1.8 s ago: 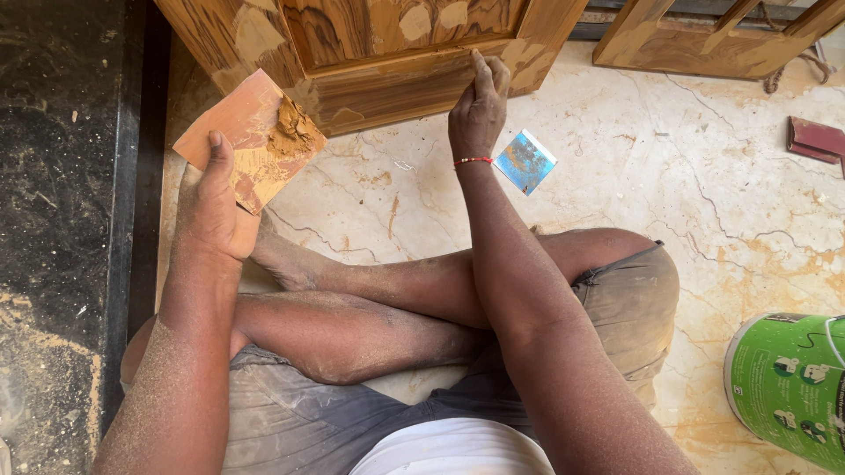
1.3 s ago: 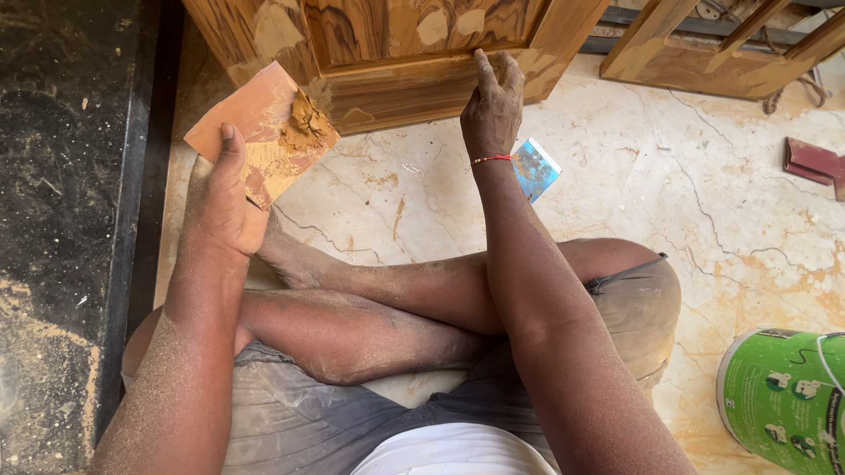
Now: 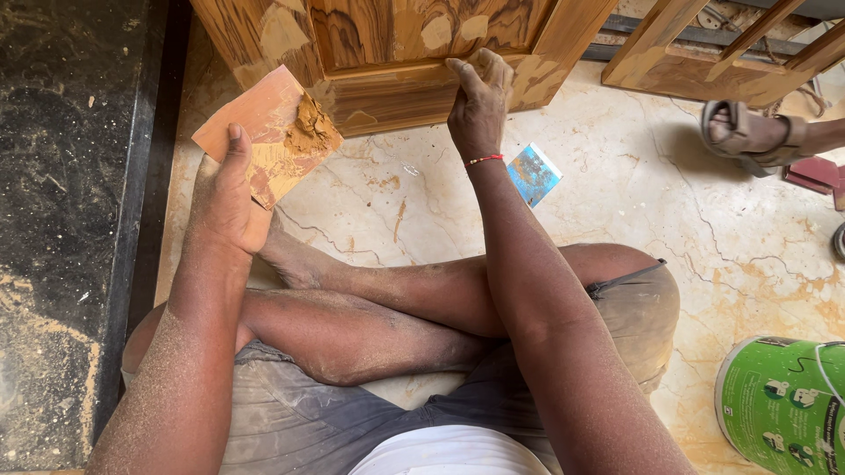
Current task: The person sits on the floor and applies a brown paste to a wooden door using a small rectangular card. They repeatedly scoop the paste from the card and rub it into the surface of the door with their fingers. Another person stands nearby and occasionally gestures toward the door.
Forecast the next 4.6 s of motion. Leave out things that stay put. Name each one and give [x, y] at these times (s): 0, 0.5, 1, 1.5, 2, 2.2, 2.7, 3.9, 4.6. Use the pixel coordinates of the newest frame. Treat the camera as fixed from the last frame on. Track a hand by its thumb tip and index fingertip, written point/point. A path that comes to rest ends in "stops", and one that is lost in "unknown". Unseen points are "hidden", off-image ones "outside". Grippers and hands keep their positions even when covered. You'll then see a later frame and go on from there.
orange card with brown paste: [268, 135] [272, 137] [272, 135] [277, 162] [349, 323] [380, 385] outside [409, 372] [387, 356]
left hand: [232, 128]/[256, 117] [235, 128]/[268, 122] [239, 129]/[263, 119] [241, 158]/[263, 144] [297, 331]/[332, 290] [334, 391]/[365, 345] outside/[379, 423] [352, 393]/[391, 319] [336, 367]/[372, 303]
right hand: [462, 81]/[450, 65] [480, 94]/[477, 71] [458, 100]/[445, 89] [480, 172]/[465, 157] [595, 314]/[573, 273] [576, 403]/[546, 345] outside/[541, 467] [489, 461]/[514, 430] [472, 414]/[492, 348]

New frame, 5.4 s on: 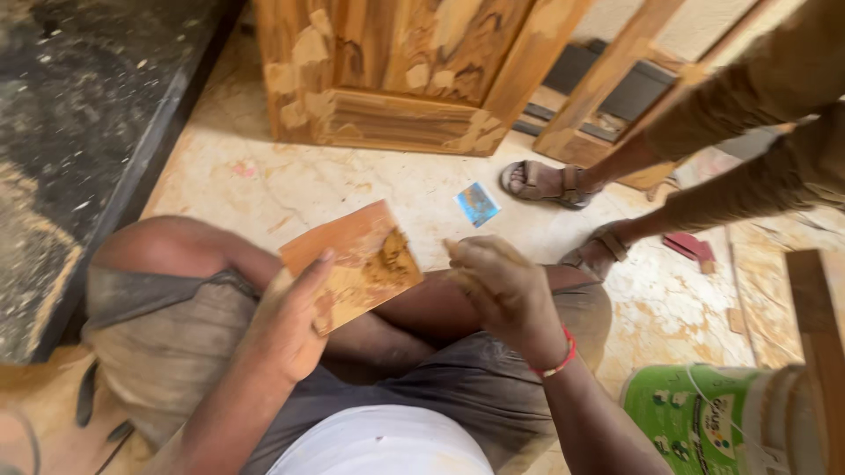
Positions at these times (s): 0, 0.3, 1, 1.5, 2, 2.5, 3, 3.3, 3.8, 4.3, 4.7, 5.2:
orange card with brown paste: [351, 265] [351, 261] [341, 255] [327, 263] [279, 290] [264, 300] [258, 300] [262, 299] [270, 297] [283, 298] [281, 300] [278, 302]
left hand: [325, 255]/[342, 241] [329, 249]/[344, 237] [315, 241]/[331, 231] [294, 255]/[313, 250] [234, 280]/[258, 272] [227, 288]/[249, 280] [221, 285]/[243, 282] [226, 277]/[248, 279] [239, 286]/[239, 290] [255, 290]/[242, 284] [254, 291]/[251, 290] [249, 280]/[268, 282]
right hand: [453, 278]/[451, 249] [423, 281]/[408, 252] [418, 272]/[400, 248] [417, 230]/[415, 227] outside outside outside outside outside outside outside outside

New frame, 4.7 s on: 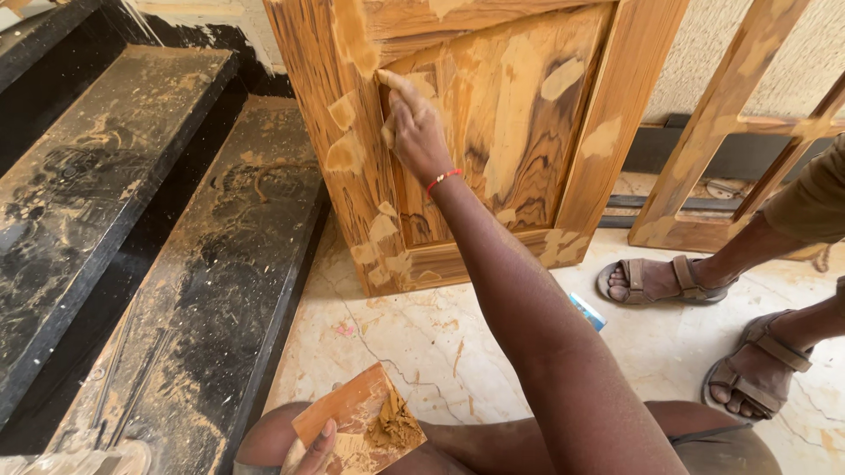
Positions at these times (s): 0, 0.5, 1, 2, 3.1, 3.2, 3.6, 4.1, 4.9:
orange card with brown paste: [359, 425] [364, 422] [364, 428] [361, 413] [362, 413] stops
left hand: [332, 422]/[338, 416] [336, 407]/[357, 403] [333, 415]/[352, 407] [328, 411]/[347, 396] [328, 405]/[348, 389] stops
right hand: [393, 94]/[380, 66] [399, 143]/[390, 119] [407, 188]/[401, 167] [430, 245]/[421, 228] [419, 253]/[415, 243] [423, 249]/[417, 239] [418, 245]/[416, 232] [416, 239]/[407, 236] [414, 203]/[406, 206]

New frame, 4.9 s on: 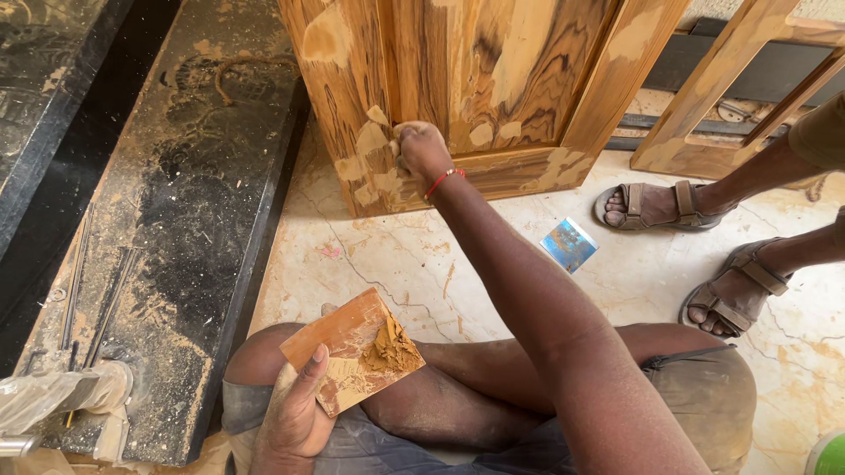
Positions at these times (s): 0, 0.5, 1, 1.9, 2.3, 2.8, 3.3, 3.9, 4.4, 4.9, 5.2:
right hand: [402, 128]/[393, 131] [397, 89]/[388, 91] outside/[393, 10] [413, 169]/[403, 160] [411, 115]/[396, 98] outside outside outside outside outside [418, 65]/[391, 56]

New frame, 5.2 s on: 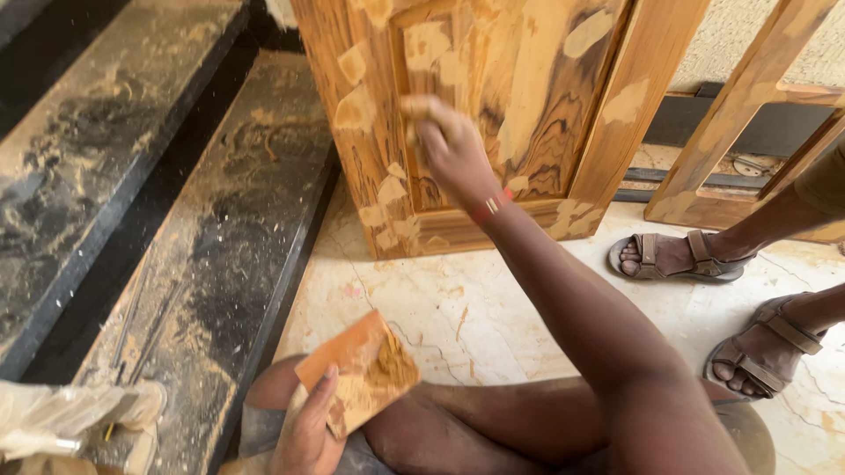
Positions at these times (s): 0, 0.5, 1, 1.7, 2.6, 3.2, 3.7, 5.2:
orange card with brown paste: [359, 373] [363, 352] [362, 353] [358, 351] [328, 376] [328, 380] [329, 377] [345, 384]
left hand: [338, 382]/[347, 354] [336, 353]/[352, 331] [343, 357]/[360, 335] [333, 358]/[349, 343] [299, 370]/[315, 357] [307, 369]/[322, 358] [308, 369]/[323, 357] [312, 383]/[335, 365]
right hand: [425, 120]/[402, 113] [427, 337]/[410, 324] [403, 354]/[403, 339] [412, 335]/[408, 340] [589, 7]/outside [613, 4]/outside [623, 17]/outside [518, 22]/outside

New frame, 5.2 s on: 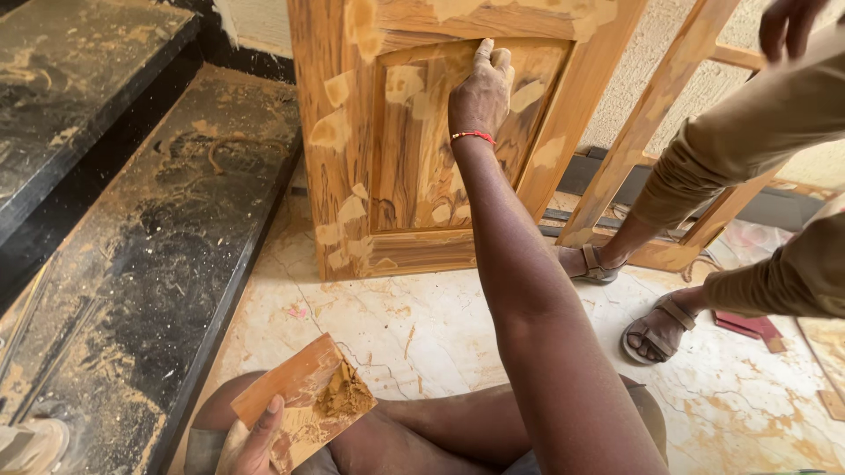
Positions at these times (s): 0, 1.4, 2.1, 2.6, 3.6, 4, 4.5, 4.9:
orange card with brown paste: [304, 400] [326, 322] [342, 264] [335, 264] [331, 266] [333, 264] [331, 266] [329, 273]
left hand: [272, 398]/[290, 382] [313, 353]/[303, 314] [322, 257]/[330, 252] [315, 255]/[327, 248] [312, 263]/[316, 254] [314, 258]/[320, 251] [318, 259]/[328, 255] [315, 266]/[324, 261]
right hand: [485, 81]/[492, 39] [519, 73]/[529, 42] [442, 79]/[440, 30] [393, 87]/[398, 46] [399, 208]/[379, 199] [371, 259]/[361, 247] [348, 275]/[346, 264] [375, 240]/[371, 238]

